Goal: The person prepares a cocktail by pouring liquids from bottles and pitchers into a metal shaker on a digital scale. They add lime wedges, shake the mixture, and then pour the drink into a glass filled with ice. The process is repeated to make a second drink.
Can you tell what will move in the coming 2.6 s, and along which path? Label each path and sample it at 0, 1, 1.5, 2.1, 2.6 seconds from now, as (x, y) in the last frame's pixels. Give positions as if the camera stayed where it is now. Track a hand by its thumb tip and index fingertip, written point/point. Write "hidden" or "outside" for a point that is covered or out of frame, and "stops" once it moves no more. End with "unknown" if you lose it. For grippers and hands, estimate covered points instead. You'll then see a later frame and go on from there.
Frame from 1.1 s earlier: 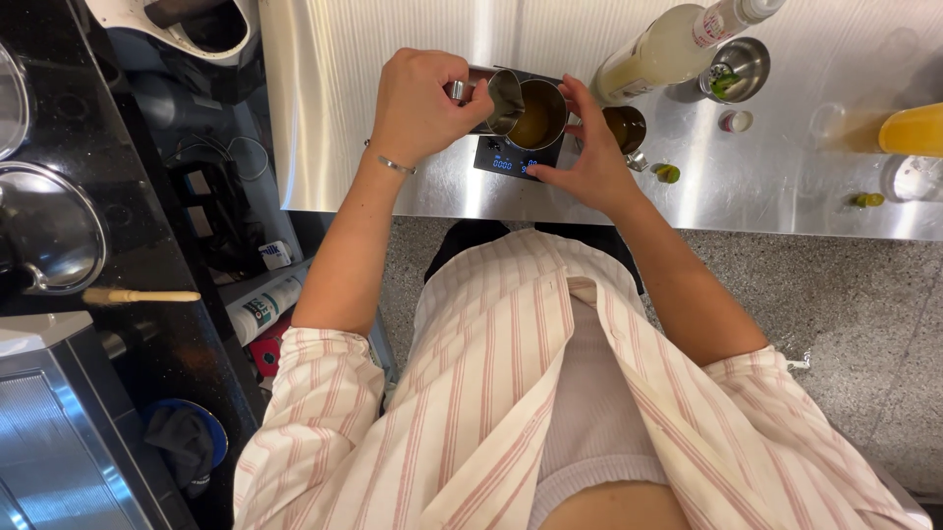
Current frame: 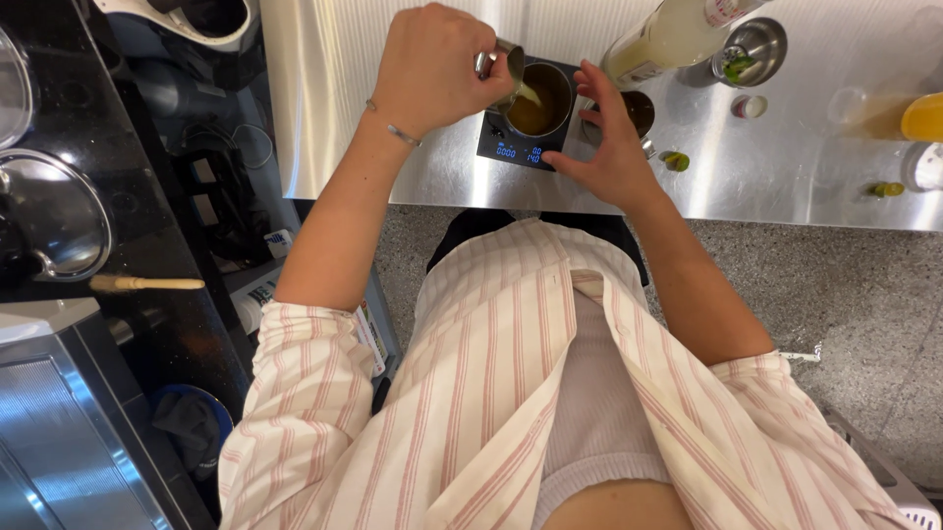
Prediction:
small steel pitcher with handle: (501, 72) (495, 56) (494, 61) (492, 86) (458, 142)
left hand: (492, 59)/(472, 66) (485, 53)/(475, 58) (484, 59)/(476, 60) (472, 62)/(445, 83) (427, 165)/(433, 182)
right hand: (546, 163)/(586, 63) (544, 161)/(581, 65) (544, 161)/(580, 67) (667, 117)/(684, 101) (699, 92)/(790, 21)

